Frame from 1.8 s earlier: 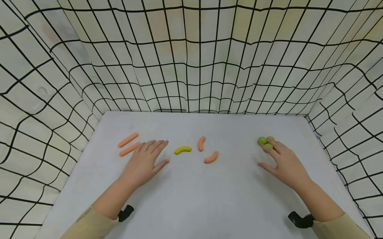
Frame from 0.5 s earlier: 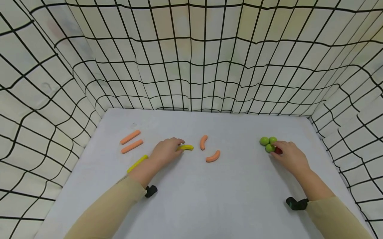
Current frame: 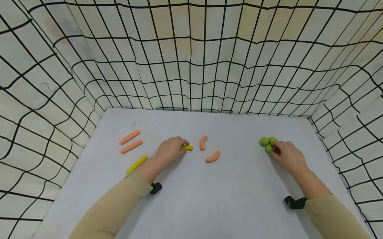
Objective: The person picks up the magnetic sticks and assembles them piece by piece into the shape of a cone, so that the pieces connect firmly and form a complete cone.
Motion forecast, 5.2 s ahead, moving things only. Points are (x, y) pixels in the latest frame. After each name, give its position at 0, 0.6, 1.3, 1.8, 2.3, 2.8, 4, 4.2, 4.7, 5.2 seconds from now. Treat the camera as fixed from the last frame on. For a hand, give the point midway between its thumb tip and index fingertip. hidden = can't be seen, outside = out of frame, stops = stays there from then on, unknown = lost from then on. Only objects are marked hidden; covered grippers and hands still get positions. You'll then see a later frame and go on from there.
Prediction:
curved yellow magnetic stick: (186, 147) (186, 148) (188, 156) (193, 164) (199, 168) (202, 171) (202, 173) (201, 174) (199, 178) (199, 179)
green magnetic ball: (269, 149) (269, 150) (263, 153) (241, 161) (224, 166) (215, 169) (213, 169) (212, 169) (208, 169) (208, 168)
left hand: (180, 147) (179, 148) (182, 155) (187, 164) (193, 168) (197, 170) (197, 169) (196, 170) (194, 173) (197, 169)
right hand: (263, 150) (263, 151) (256, 153) (234, 161) (216, 166) (207, 170) (207, 167) (206, 167) (203, 167) (209, 162)

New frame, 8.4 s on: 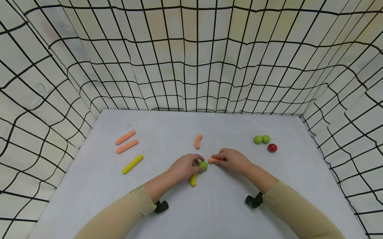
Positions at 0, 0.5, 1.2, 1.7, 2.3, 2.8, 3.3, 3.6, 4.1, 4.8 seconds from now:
curved orange magnetic stick: (214, 160) (212, 161) (213, 161) (214, 161) (209, 159) (204, 158) stops
left hand: (197, 165) (197, 165) (192, 166) (192, 167) (191, 168) (188, 170) (189, 167) (189, 162) (194, 155) (198, 155)
right hand: (206, 160) (204, 160) (206, 161) (207, 162) (202, 159) (197, 157) (197, 157) (198, 157) (212, 149) (247, 137)

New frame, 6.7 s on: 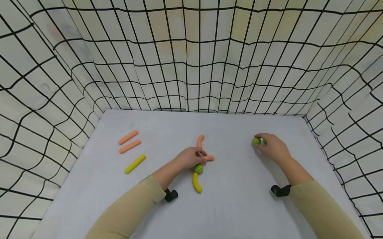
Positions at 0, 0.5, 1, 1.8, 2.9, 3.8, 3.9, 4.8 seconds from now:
green magnetic ball: (199, 169) (199, 169) (199, 169) (199, 169) (197, 171) (191, 176) stops
curved orange magnetic stick: (207, 157) (207, 157) (207, 158) (206, 158) (205, 160) (194, 162) stops
green magnetic ball: (256, 141) (241, 148) (223, 157) (218, 160) (216, 160) (203, 157) stops
left hand: (200, 158) (200, 158) (199, 158) (199, 158) (198, 159) (188, 162) (187, 162) (188, 157)
right hand: (248, 141) (233, 147) (215, 157) (209, 160) (210, 160) (197, 156) (196, 156) (197, 147)

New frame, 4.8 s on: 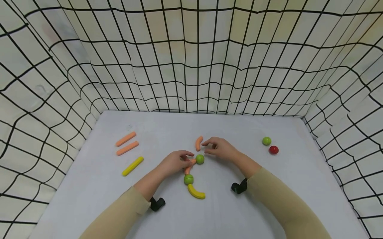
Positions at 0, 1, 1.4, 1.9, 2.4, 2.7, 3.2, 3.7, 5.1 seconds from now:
curved yellow magnetic stick: (195, 193) (195, 193) (195, 193) (195, 193) (195, 193) (195, 193) (195, 193) (195, 193) (205, 194)
curved orange magnetic stick: (198, 143) (198, 143) (201, 146) (202, 147) (209, 152) (212, 156) (212, 158) (212, 158) (207, 155)
left hand: (187, 158) (187, 161) (187, 161) (187, 160) (187, 161) (187, 161) (186, 161) (186, 161) (183, 168)
right hand: (196, 149) (191, 143) (193, 146) (194, 147) (201, 152) (204, 155) stops

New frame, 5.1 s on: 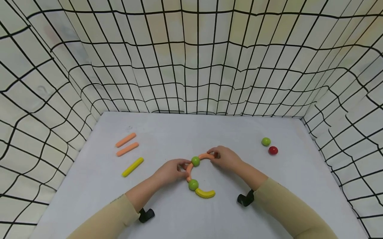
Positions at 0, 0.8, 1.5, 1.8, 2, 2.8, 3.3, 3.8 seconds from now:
curved yellow magnetic stick: (205, 195) (214, 193) (214, 193) (214, 193) (213, 193) (214, 189) stops
green magnetic ball: (193, 185) (200, 187) stops
left hand: (183, 168) (183, 159) (195, 154) stops
right hand: (201, 157) (203, 157) (213, 177) (211, 184) (211, 186) (211, 186) (210, 183) (215, 172)

